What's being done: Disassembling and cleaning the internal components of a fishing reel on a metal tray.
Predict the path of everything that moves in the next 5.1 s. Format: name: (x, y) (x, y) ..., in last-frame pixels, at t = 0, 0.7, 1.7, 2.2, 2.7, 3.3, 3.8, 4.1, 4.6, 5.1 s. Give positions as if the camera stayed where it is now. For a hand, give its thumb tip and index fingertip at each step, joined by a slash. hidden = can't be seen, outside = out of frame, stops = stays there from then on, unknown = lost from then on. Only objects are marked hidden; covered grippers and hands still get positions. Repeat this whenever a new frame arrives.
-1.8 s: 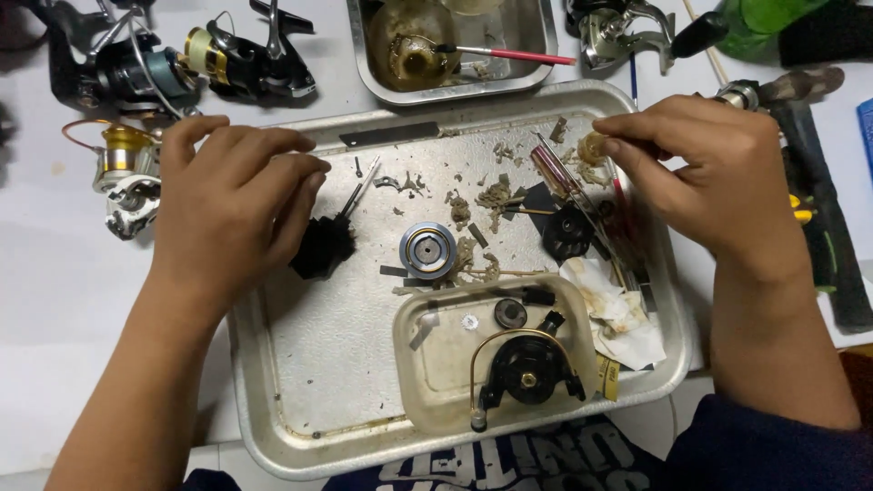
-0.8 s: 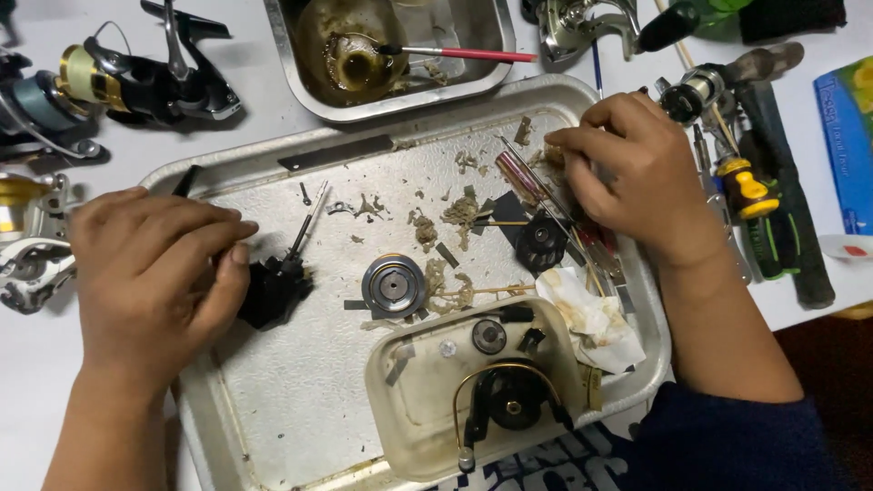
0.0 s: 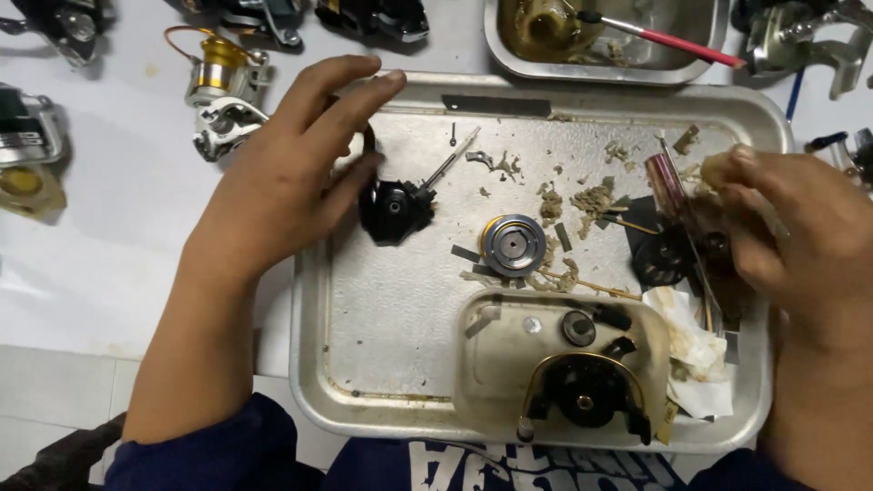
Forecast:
black reel body: (393, 209) (387, 181) (555, 147) (547, 150) (546, 156) (543, 162) (541, 172) (536, 179) (534, 184) (535, 189)
thin metal main shaft: (449, 160) (452, 99) (518, 49) (530, 65) (538, 70) (530, 70) (526, 79) (527, 86) (514, 96) (519, 98)
round silver drive gear: hidden hidden (570, 146) (564, 163) (563, 169) (562, 173) (562, 184) (557, 191) (556, 195) (557, 198)
left hand: (368, 149)/(396, 81) (407, 227)/(404, 154) (538, 158)/(575, 101) (551, 189)/(581, 117) (547, 195)/(578, 122) (541, 190)/(507, 11) (545, 211)/(499, 4) (538, 223)/(519, 14) (540, 225)/(501, 9) (539, 231)/(527, 17)
right hand: (725, 198)/(732, 157) (724, 184)/(756, 134) (590, 161)/(589, 128) (577, 167)/(582, 153) (583, 170)/(582, 156) (576, 180)/(581, 164) (571, 195)/(582, 175) (566, 200)/(579, 183) (566, 203)/(577, 186) (564, 207)/(575, 191)

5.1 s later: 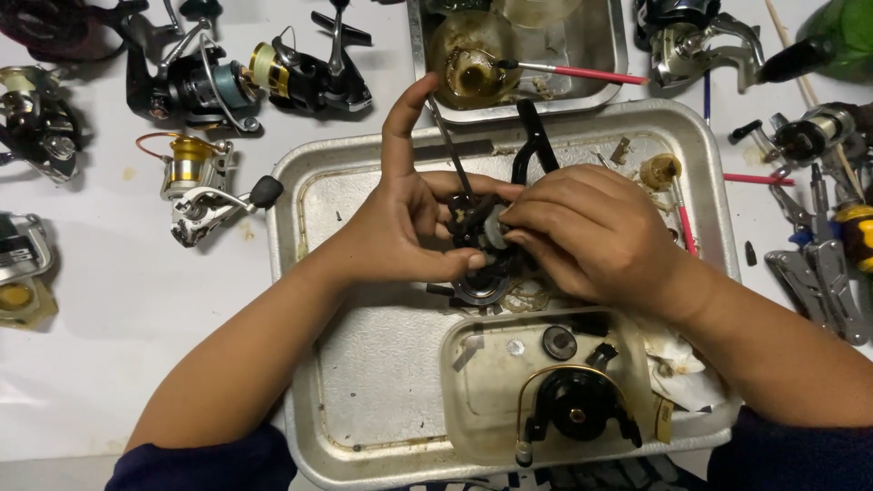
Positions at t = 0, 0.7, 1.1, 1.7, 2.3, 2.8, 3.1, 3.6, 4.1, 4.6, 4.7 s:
black reel body: (477, 221) (479, 216) (482, 216) (485, 215) (481, 180) (447, 140) (493, 145) (467, 202) (425, 169) stops
thin metal main shaft: (449, 145) (450, 143) (455, 148) (459, 151) (420, 128) (361, 147) (421, 171) (413, 199) (405, 227) (396, 257) (395, 253)
round silver drive gear: (495, 226) (497, 220) (498, 222) (500, 219) (485, 186) (457, 146) (501, 157) (479, 225) (435, 179) stops
left hand: (486, 258)/(436, 81) (483, 251)/(436, 83) (485, 254)/(444, 90) (486, 250)/(452, 98) (470, 215)/(399, 79) (465, 187)/(352, 70) (356, 206)/(361, 68) (461, 239)/(495, 158) (444, 181)/(464, 130) (438, 181)/(464, 145) (440, 177)/(465, 162)
right hand: (503, 233)/(510, 217) (505, 236)/(519, 214) (502, 233)/(515, 214) (505, 226)/(518, 211) (545, 181)/(547, 171) (491, 178)/(474, 158) (527, 171)/(526, 147) (520, 208)/(505, 178) (611, 143)/(606, 111) (656, 167)/(651, 157) (654, 166)/(651, 151)

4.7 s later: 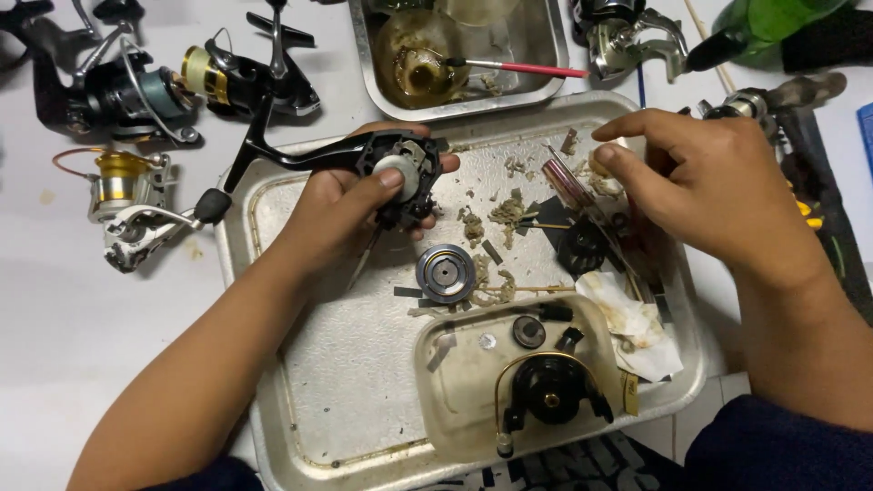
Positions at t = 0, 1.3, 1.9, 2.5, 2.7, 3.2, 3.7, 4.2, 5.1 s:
black reel body: (389, 165) (381, 160) (392, 168) (390, 170) (391, 167) (390, 169) (391, 191) (392, 204) (387, 182)
long red-handled screwdriver: (595, 213) (595, 213) (605, 215) (628, 186) (550, 221) (523, 218) (509, 224) (495, 218) (513, 201)
left hand: (405, 178)/(428, 161) (403, 181)/(414, 133) (417, 193)/(436, 146) (426, 192)/(436, 142) (427, 190)/(436, 139) (431, 191)/(437, 137) (426, 201)/(430, 120) (423, 209)/(437, 139) (424, 192)/(428, 120)
right hand: (608, 155)/(604, 141) (685, 174)/(682, 113) (646, 248)/(655, 246) (676, 245)/(679, 197) (606, 263)/(603, 242) (575, 256)/(574, 234) (572, 277)/(532, 237) (560, 261)/(520, 231) (564, 244)/(570, 209)

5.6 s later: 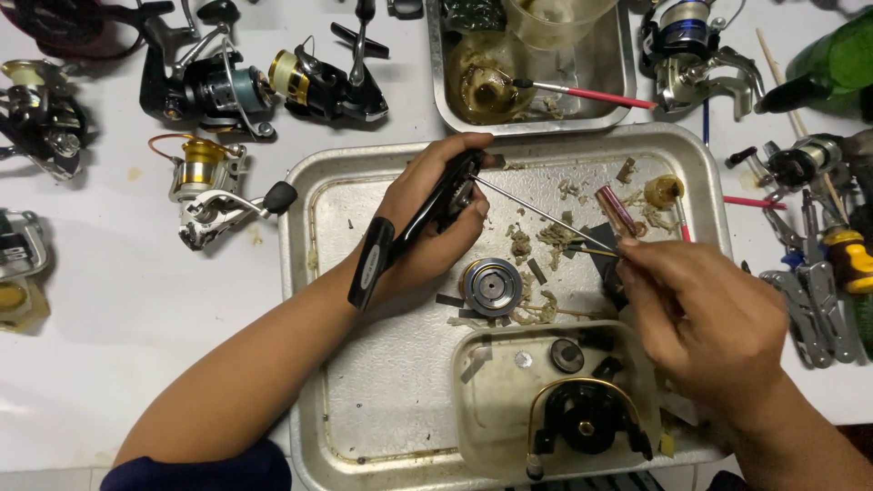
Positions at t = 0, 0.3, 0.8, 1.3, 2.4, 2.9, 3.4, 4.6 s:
black reel body: (443, 194) (446, 192) (448, 190) (447, 192) (450, 192) (449, 194) (449, 193) (411, 151)
round silver drive gear: (461, 194) (463, 193) (464, 191) (463, 193) hidden hidden hidden (426, 161)
long red-handled screwdriver: (559, 224) (556, 222) (556, 223) (550, 228) (548, 221) (548, 222) (548, 224) (602, 235)
left hand: (479, 206)/(488, 140) (476, 205)/(487, 141) (478, 204)/(489, 140) (479, 205)/(488, 138) (481, 205)/(489, 140) (480, 206)/(491, 142) (479, 208)/(491, 142) (445, 163)/(447, 113)
right hand: (624, 262)/(627, 252) (623, 261)/(614, 245) (616, 270)/(615, 232) (614, 270)/(602, 239) (612, 268)/(602, 241) (617, 266)/(607, 237) (618, 256)/(612, 240) (679, 266)/(666, 247)

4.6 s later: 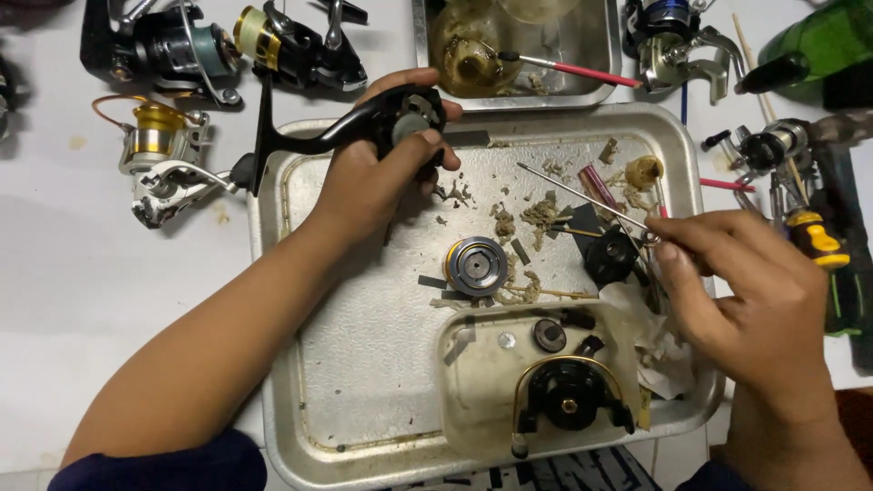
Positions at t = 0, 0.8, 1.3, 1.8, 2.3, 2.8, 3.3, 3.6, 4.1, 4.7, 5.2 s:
black reel body: (396, 120) (401, 120) (450, 172) (448, 181) (459, 193) (467, 199) (533, 135) (530, 144) (546, 136) (582, 98) (718, 61)
thin metal main shaft: hidden (384, 226) (394, 246) (393, 251) (393, 254) (393, 258) (451, 167) (450, 176) (440, 169) (444, 135) (448, 122)
round silver drive gear: (412, 132) (416, 130) (454, 184) (455, 196) (471, 209) (471, 214) (539, 145) (532, 154) (550, 146) (588, 108) (758, 48)
long red-handled screwdriver: (600, 206) (551, 246) (558, 264) stops
left hand: (433, 134)/(434, 80) (427, 137)/(467, 132) (445, 170)/(480, 142) (449, 182)/(486, 154) (472, 203)/(491, 145) (446, 189)/(491, 112) (480, 196)/(483, 117) (484, 187)/(476, 176) (469, 177)/(443, 175) (424, 121)/(413, 148) (448, 124)/(439, 124)
right hand: (667, 242)/(654, 224) (604, 297)/(592, 258) (571, 241)/(573, 230) (500, 177)/(481, 162) (499, 198)/(488, 166) (503, 216)/(484, 188) (564, 153)/(556, 129) (560, 162)/(553, 133) (576, 150)/(569, 130) (612, 121)/(610, 93) (769, 77)/(785, 66)

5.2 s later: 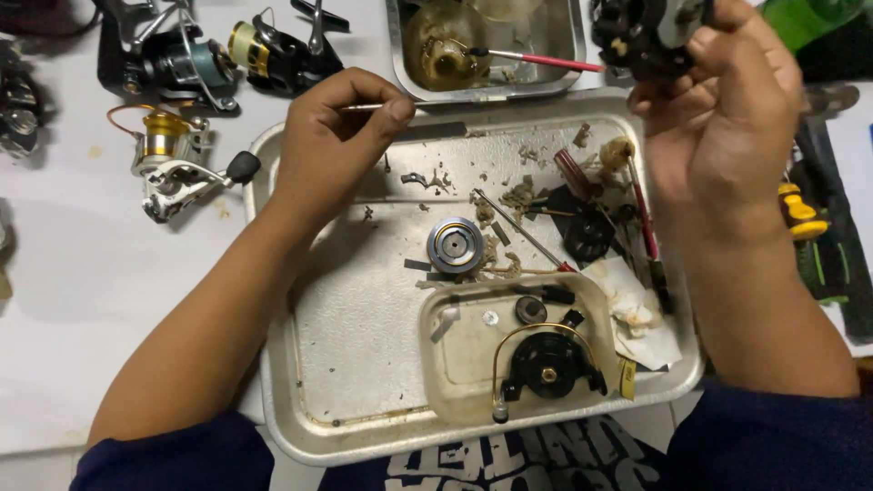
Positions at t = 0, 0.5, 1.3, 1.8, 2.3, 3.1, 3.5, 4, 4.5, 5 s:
black reel body: (648, 34) (674, 104) (654, 124) (642, 131) (634, 133) (621, 139) (573, 124) (473, 111) (475, 138) (477, 146)
thin metal main shaft: (406, 104) (381, 137) (308, 98) (330, 125) (346, 134) (356, 131) (348, 111) stops
round silver drive gear: (681, 19) (698, 103) (676, 127) (663, 134) (653, 139) (634, 146) (578, 135) (476, 127) (478, 144) (505, 134)
left hand: (409, 107)/(403, 109) (344, 139)/(342, 153) (271, 113)/(275, 123) (318, 139)/(309, 146) (336, 170)/(317, 179) (368, 169)/(342, 186) (433, 122)/(428, 83) (473, 168)/(460, 80) (480, 189)/(474, 104) (476, 192)/(475, 109)
right hand: (694, 44)/(707, 33) (706, 131)/(697, 104) (686, 147)/(677, 123) (676, 149)/(667, 128) (668, 152)/(665, 129) (650, 154)/(647, 133) (603, 141)/(593, 118) (507, 136)/(509, 80) (489, 149)/(490, 136) (517, 136)/(518, 127)

